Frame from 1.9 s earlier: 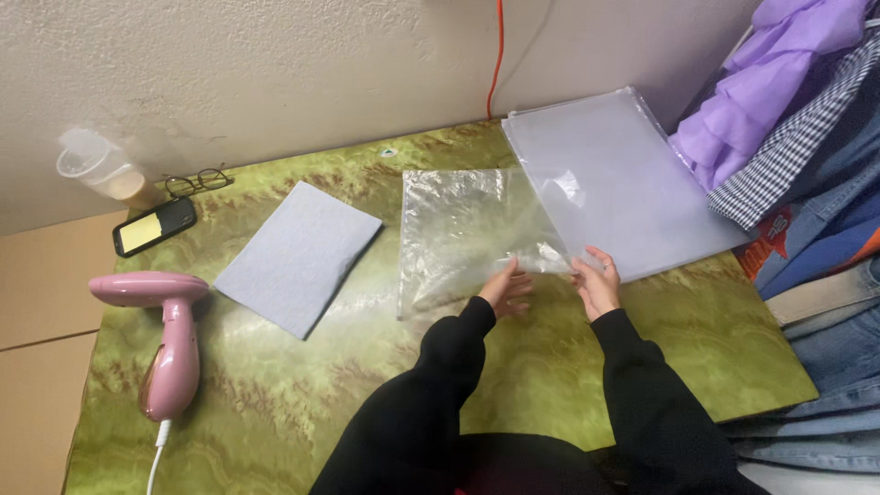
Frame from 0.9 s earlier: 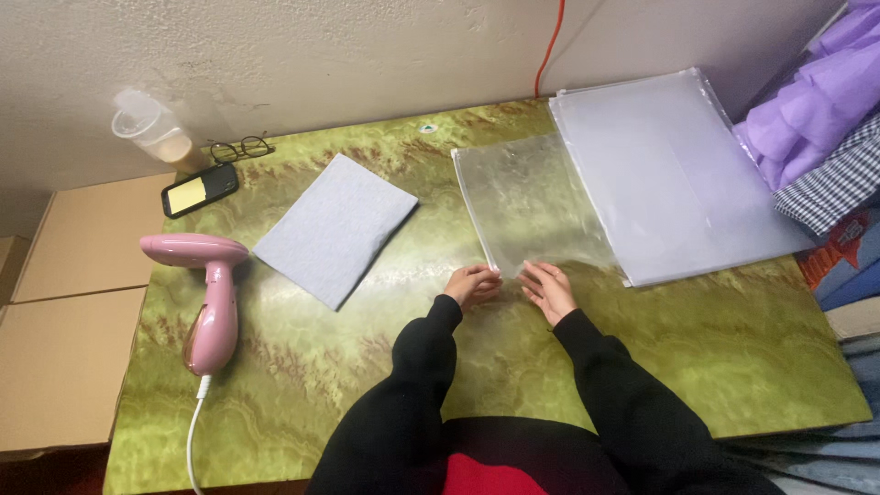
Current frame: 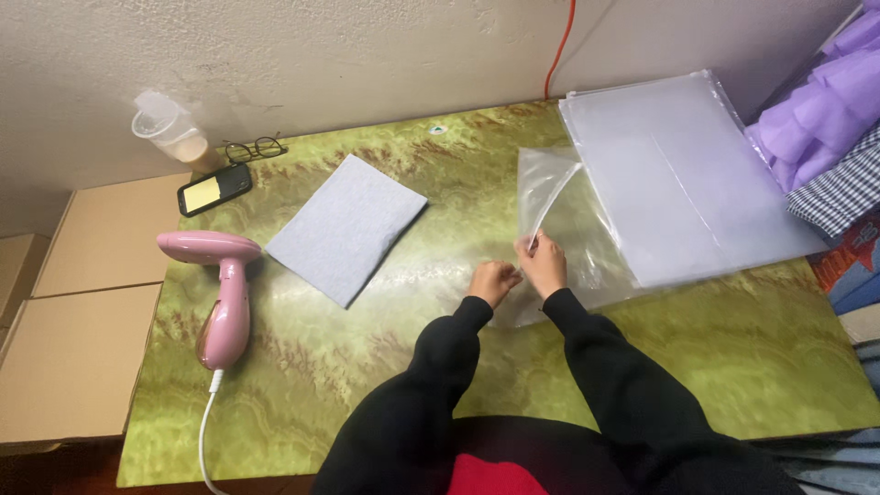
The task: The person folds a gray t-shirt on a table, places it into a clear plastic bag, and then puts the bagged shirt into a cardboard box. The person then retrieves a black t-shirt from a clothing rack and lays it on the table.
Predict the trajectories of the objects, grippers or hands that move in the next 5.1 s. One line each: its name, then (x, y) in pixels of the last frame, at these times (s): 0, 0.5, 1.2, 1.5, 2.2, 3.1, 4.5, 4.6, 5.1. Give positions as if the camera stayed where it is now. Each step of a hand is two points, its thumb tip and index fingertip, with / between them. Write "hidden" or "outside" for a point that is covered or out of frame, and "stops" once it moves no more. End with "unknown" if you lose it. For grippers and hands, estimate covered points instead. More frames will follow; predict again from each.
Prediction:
clear plastic zip bag: (584, 237) (578, 268) (575, 301) (579, 287) (568, 276) (575, 277) (538, 263) (555, 264) (548, 276)
left hand: (517, 281)/(512, 279) (510, 238)/(508, 231) (520, 218)/(512, 224) (536, 226)/(525, 225) (462, 248)/(451, 247) (481, 253)/(480, 239) (423, 272)/(421, 275) (424, 274)/(410, 265) (472, 265)/(461, 266)
right hand: (520, 241)/(529, 248) (487, 277)/(491, 261) (517, 232)/(520, 233) (542, 222)/(537, 225) (623, 211)/(620, 211) (632, 202)/(626, 202) (506, 251)/(511, 237) (489, 257)/(495, 242) (535, 261)/(546, 245)

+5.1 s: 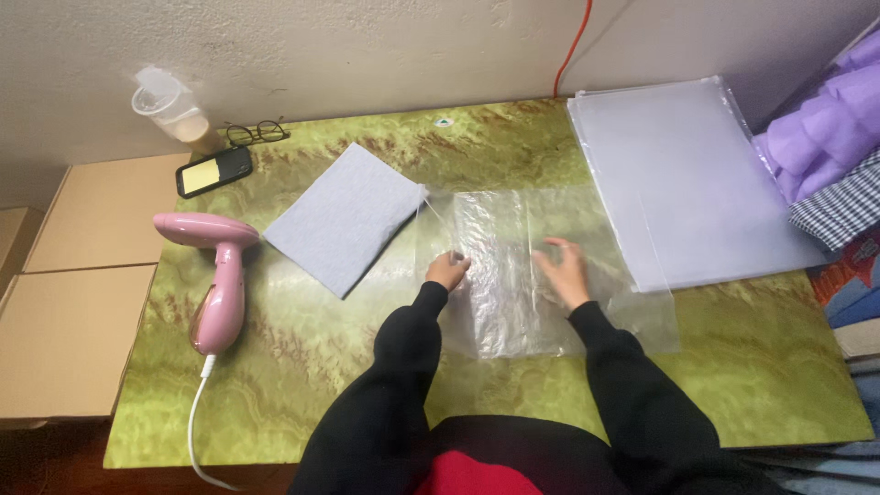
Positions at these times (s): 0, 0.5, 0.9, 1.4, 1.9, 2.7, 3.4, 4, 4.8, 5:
clear plastic zip bag: (547, 272) (557, 255) (582, 249) (565, 243) (558, 241) (556, 240) (565, 243) (573, 245) stops
folded gray t-shirt: (345, 217) (345, 217) (345, 217) (345, 217) (345, 211) (352, 239) (369, 252) (383, 248) (401, 241) (411, 240)
left hand: (471, 257)/(460, 258) (450, 231)/(456, 233) (491, 240)/(489, 227) (478, 242)/(484, 244) (391, 257)/(377, 224) (400, 278)/(391, 249) (416, 298)/(410, 266) (436, 282)/(427, 258) (401, 297)/(401, 302) (428, 292)/(432, 295)
right hand: (535, 256)/(547, 241) (690, 271)/(699, 268) (541, 254)/(549, 243) (473, 268)/(488, 230) (483, 263)/(475, 236) (472, 271)/(463, 250) (468, 278)/(456, 264) (474, 266)/(465, 252) (461, 311)/(473, 315) (459, 306)/(471, 311)

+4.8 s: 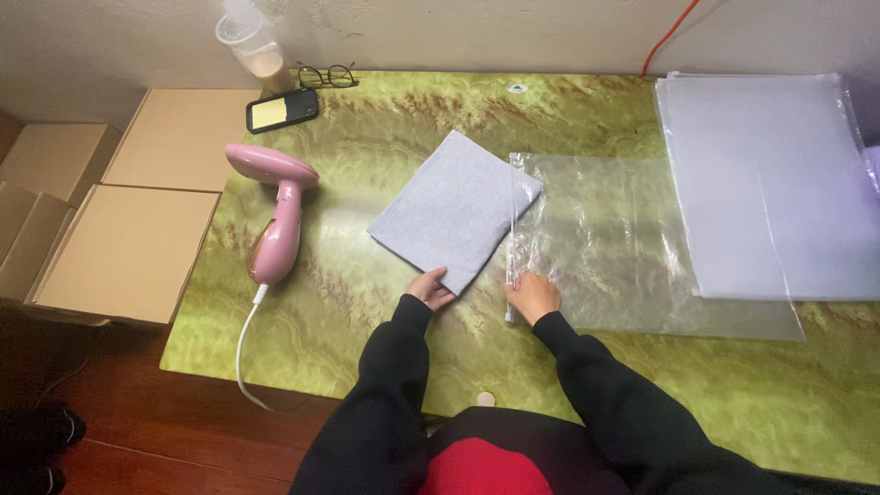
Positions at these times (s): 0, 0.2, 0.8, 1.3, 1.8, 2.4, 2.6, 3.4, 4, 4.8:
clear plastic zip bag: (639, 245) (642, 247) (646, 246) (637, 251) (640, 248) (636, 248) (599, 216) (546, 176) (544, 183) (508, 243)
folded gray t-shirt: (455, 210) (467, 210) (481, 219) (484, 224) (484, 224) (485, 228) (470, 235) (519, 300) stops
left hand: (446, 266)/(444, 272) (476, 266)/(478, 270) (506, 276)/(503, 281) (502, 281)/(499, 285) (499, 234)/(495, 232) (507, 224)/(497, 225) (486, 226)/(475, 229) (447, 244)/(441, 243) (443, 254)/(440, 251) (422, 349)/(423, 348)
right hand: (508, 290)/(519, 296) (508, 285)/(519, 291) (512, 274)/(520, 281) (499, 278)/(508, 285) (497, 284)/(508, 288) (499, 292)/(512, 286) (504, 292)/(511, 269) (606, 281)/(621, 271) (610, 280)/(615, 283) (615, 344)/(613, 337)

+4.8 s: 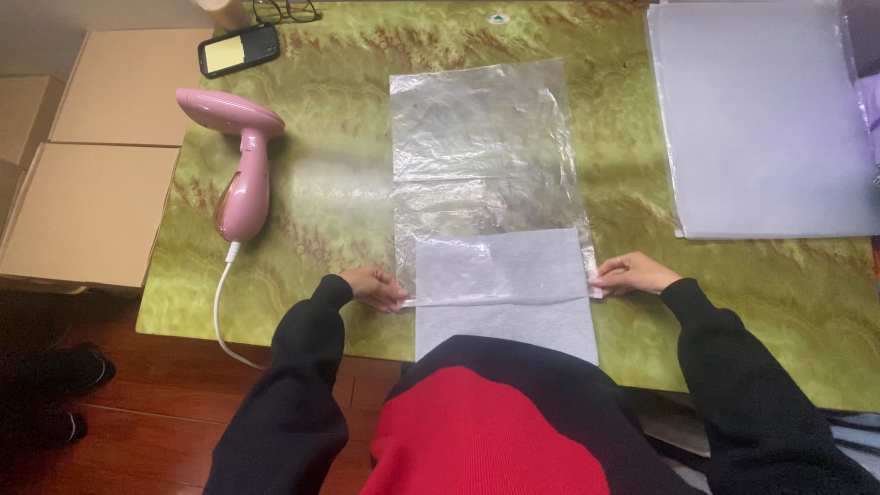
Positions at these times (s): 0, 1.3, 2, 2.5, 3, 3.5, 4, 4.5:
clear plastic zip bag: (488, 186) (501, 133) (501, 130) (508, 123) (510, 120) (509, 117) (524, 96) (509, 114)
folded gray t-shirt: (503, 296) (503, 296) (495, 216) (495, 191) (506, 160) (513, 113) (514, 57) (517, 77)
left hand: (402, 297)/(403, 297) (484, 212)/(483, 201) (541, 253)/(535, 226) (534, 207)/(530, 185) (542, 194)/(541, 173) (540, 170)/(542, 151) (546, 108)/(546, 89) (540, 145)/(528, 111)
right hand: (596, 284)/(594, 278) (588, 222)/(596, 217) (586, 236)/(590, 238) (585, 234)/(584, 234) (583, 229)/(580, 234) (590, 205)/(593, 208) (596, 190)/(603, 198) (579, 202)/(580, 209)

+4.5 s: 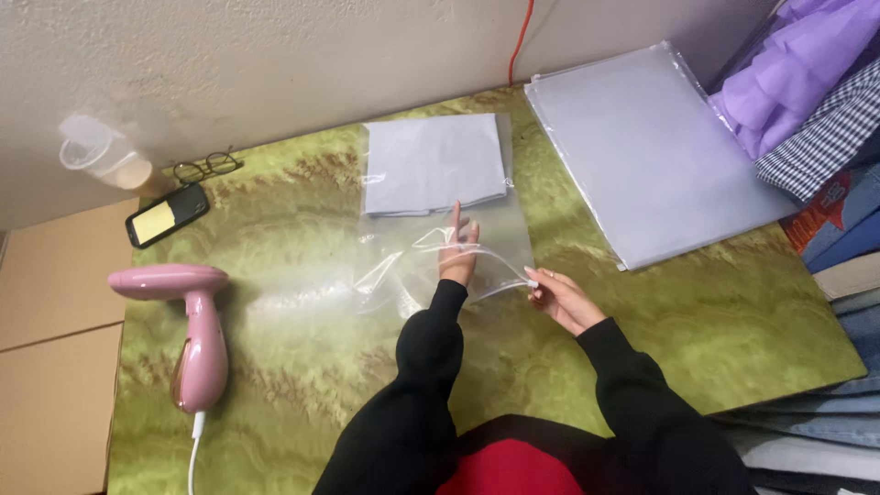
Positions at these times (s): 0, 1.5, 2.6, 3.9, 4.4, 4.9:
clear plastic zip bag: (440, 213) (442, 222) (442, 225) (442, 221) (459, 212) (459, 216)
left hand: (477, 228)/(456, 201) (527, 277)/(522, 295) (512, 265)/(516, 281) (505, 277)/(504, 291) (383, 313)/(383, 325) (389, 323)/(393, 334)
right hand: (528, 272)/(531, 278) (521, 280)/(541, 288) (514, 266)/(524, 283) (513, 273)/(522, 289) (562, 261)/(573, 273) (564, 271)/(570, 285)

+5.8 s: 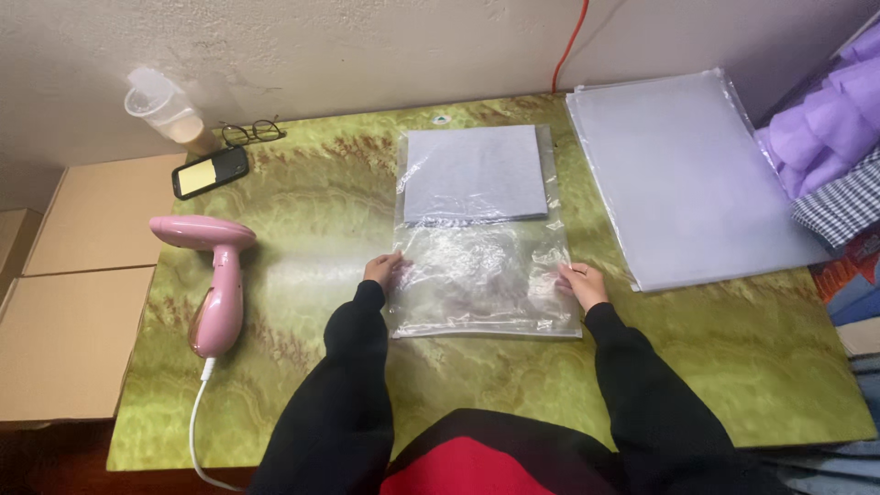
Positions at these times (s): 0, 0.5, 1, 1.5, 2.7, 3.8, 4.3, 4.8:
clear plastic zip bag: (481, 231) (485, 237) (484, 250) (482, 244) (486, 256) (489, 256) (483, 213) (486, 279)
folded gray t-shirt: (474, 175) (479, 179) (478, 191) (477, 192) (483, 252) (486, 252) (480, 208) (484, 275)
left hand: (403, 251)/(403, 257) (404, 237)/(403, 243) (402, 246)/(402, 252) (397, 221)/(389, 225) (400, 268)/(392, 272) (416, 247)/(416, 261) (406, 225)/(405, 222) (403, 273)/(399, 273)
right hand: (559, 265)/(564, 267) (557, 241)/(561, 247) (563, 233)/(562, 242) (574, 220)/(577, 224) (568, 273)/(575, 277) (562, 254)/(565, 263) (565, 224)/(577, 207) (554, 265)/(571, 264)

